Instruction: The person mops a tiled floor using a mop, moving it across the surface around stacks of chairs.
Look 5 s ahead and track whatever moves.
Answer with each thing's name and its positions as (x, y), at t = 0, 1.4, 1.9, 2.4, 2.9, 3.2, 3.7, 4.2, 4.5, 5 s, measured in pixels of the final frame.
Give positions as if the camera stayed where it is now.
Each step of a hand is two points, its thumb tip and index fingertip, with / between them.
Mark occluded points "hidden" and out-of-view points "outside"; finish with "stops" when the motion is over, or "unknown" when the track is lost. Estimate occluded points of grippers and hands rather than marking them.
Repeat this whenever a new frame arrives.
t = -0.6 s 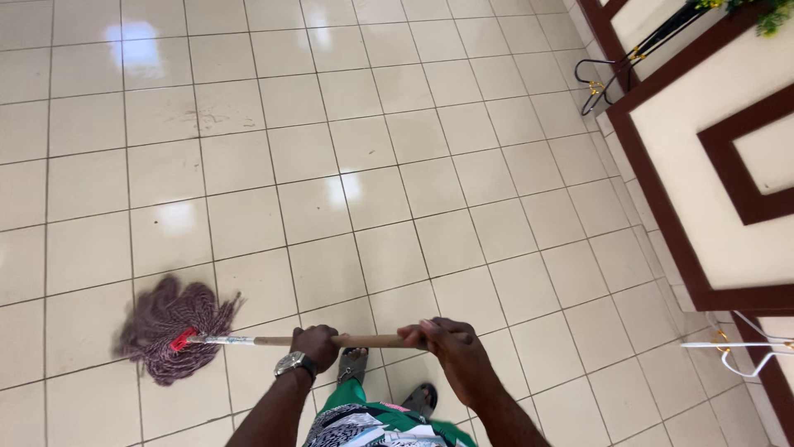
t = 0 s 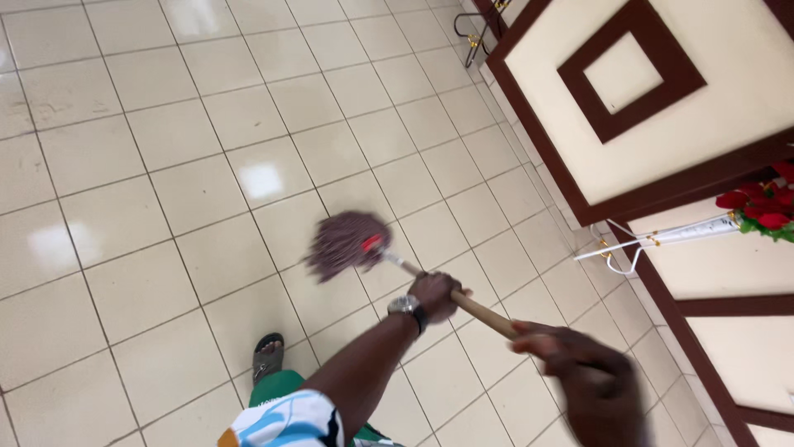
string mop with wooden handle: (403, 264) (371, 297) (445, 272) (217, 374) (208, 359) (303, 322) (153, 395) outside (71, 412) (112, 350)
left hand: (466, 292)/(457, 302) (460, 306)/(452, 324) (502, 312)/(489, 319) (313, 364)/(314, 368) (318, 356)/(320, 353) (378, 338)/(384, 337) (287, 364)/(290, 371) (79, 434)/(85, 430) (236, 365)/(236, 373) (254, 329)/(254, 330)
right hand: (544, 342)/(528, 348) (600, 324)/(594, 357) (592, 353)/(577, 372) (410, 310)/(402, 332) (436, 353)/(416, 366) (447, 381)/(438, 399) (389, 326)/(396, 369) (96, 434)/outside (285, 404)/(276, 435) (294, 363)/(283, 387)

